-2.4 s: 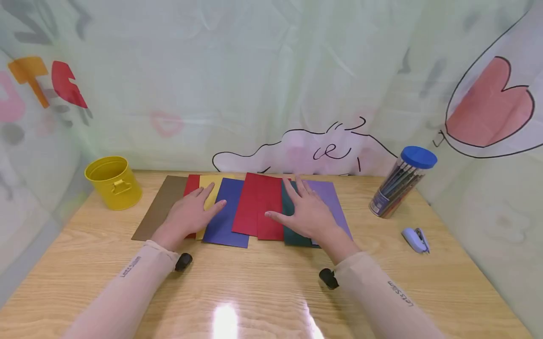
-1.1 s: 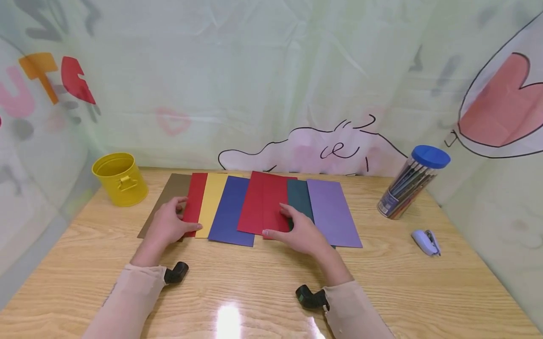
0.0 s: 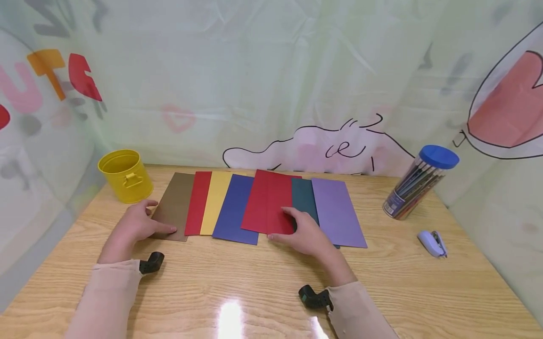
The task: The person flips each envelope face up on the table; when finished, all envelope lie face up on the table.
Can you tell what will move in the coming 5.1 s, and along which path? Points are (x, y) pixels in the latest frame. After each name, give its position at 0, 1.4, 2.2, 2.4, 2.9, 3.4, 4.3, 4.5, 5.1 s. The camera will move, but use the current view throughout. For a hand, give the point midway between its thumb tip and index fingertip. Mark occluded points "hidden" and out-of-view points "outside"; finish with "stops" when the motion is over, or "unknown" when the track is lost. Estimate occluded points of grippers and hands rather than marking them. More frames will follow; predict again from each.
brown envelope: (174, 205) (171, 186) (242, 215) (253, 225) (264, 237) (266, 239) (268, 226) (268, 223) (254, 205)
left hand: (180, 216) (178, 194) (237, 219) (248, 227) (260, 247) (262, 256) (253, 249) (248, 244) (231, 207)
right hand: (288, 221) (288, 223) (300, 206) (302, 205) (301, 217) (301, 220) (300, 219) (299, 217) (303, 199)

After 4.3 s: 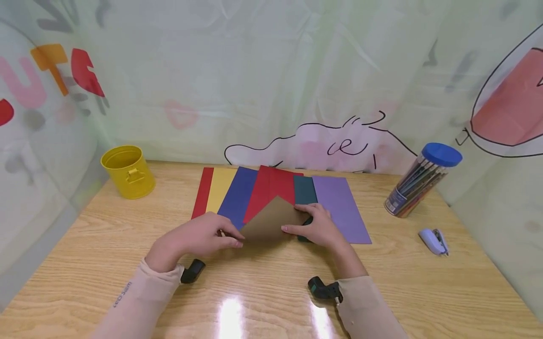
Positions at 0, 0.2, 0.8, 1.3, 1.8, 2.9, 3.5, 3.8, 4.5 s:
brown envelope: (270, 223) (270, 219) (256, 202) (252, 203) (251, 215) (219, 180) (195, 176) (189, 181) (175, 185)
left hand: (254, 246) (250, 241) (233, 204) (232, 192) (236, 212) (215, 189) (196, 183) (191, 186) (178, 192)
right hand: (302, 216) (301, 214) (305, 196) (302, 196) (298, 202) (302, 205) (301, 209) stops

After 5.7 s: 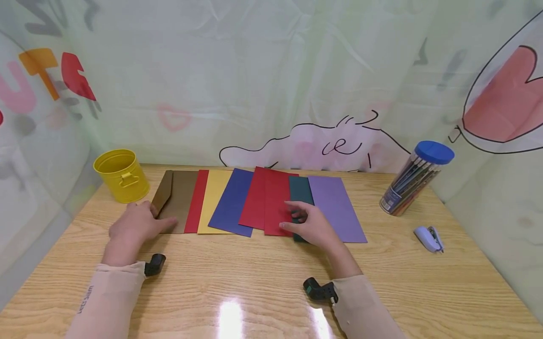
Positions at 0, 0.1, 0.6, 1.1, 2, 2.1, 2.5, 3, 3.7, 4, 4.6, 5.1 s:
red envelope: (197, 202) (197, 202) (197, 202) (199, 200) (202, 203) (203, 203) (205, 203) (205, 209) (203, 199) (192, 189) (245, 210) (259, 221)
left hand: (181, 220) (190, 215) (210, 214) (205, 215) (215, 218) (217, 218) (221, 223) (215, 240) (203, 201) (190, 192) (227, 214) (245, 230)

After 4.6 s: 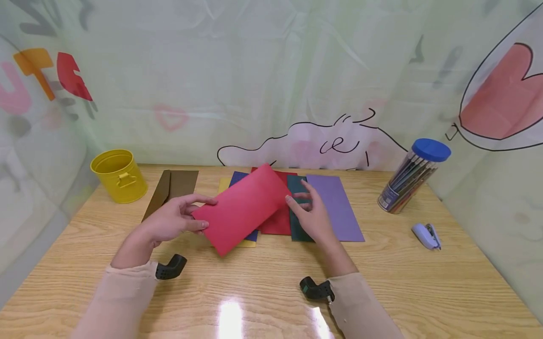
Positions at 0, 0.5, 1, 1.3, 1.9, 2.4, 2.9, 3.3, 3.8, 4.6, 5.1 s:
red envelope: (243, 209) (257, 221) (260, 224) (259, 224) (261, 201) (254, 205) (252, 215) (251, 226) (253, 227) (211, 186) (191, 194)
left hand: (225, 213) (243, 230) (249, 239) (249, 239) (239, 211) (232, 190) (236, 211) (234, 224) (236, 231) (206, 203) (191, 209)
right hand: (305, 190) (303, 201) (301, 206) (302, 207) (304, 198) (302, 194) (295, 201) stops

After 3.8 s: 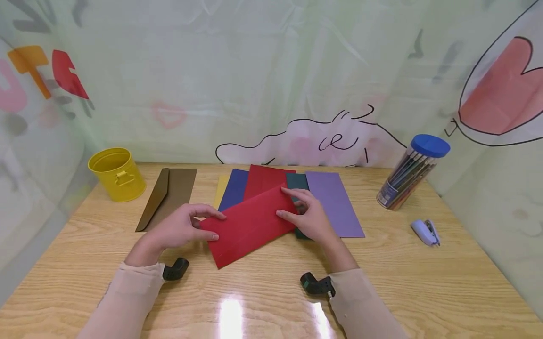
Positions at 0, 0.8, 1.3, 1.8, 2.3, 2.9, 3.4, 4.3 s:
red envelope: (251, 225) (209, 184) (189, 193) (191, 199) stops
yellow envelope: (221, 193) (221, 193) (221, 193) (221, 193) (221, 193) (221, 193) (221, 208) (221, 216)
left hand: (234, 229) (205, 201) (190, 207) (190, 220) (224, 219) (231, 225) (235, 224) (235, 234)

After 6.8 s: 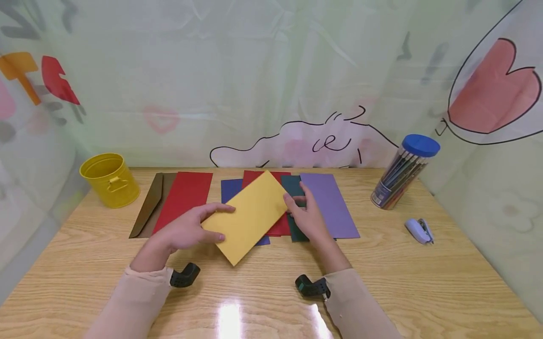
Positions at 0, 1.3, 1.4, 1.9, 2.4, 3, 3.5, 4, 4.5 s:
yellow envelope: (248, 217) (254, 229) (255, 230) (252, 228) (252, 226) (256, 213) (242, 208) (244, 218) (245, 226)
left hand: (242, 222) (248, 244) (248, 243) (244, 244) (240, 243) (229, 229) (218, 195) (226, 218) (234, 230)
right hand: (302, 190) (296, 205) (296, 205) (296, 206) (296, 205) (296, 198) (291, 200) (292, 200) (290, 203)

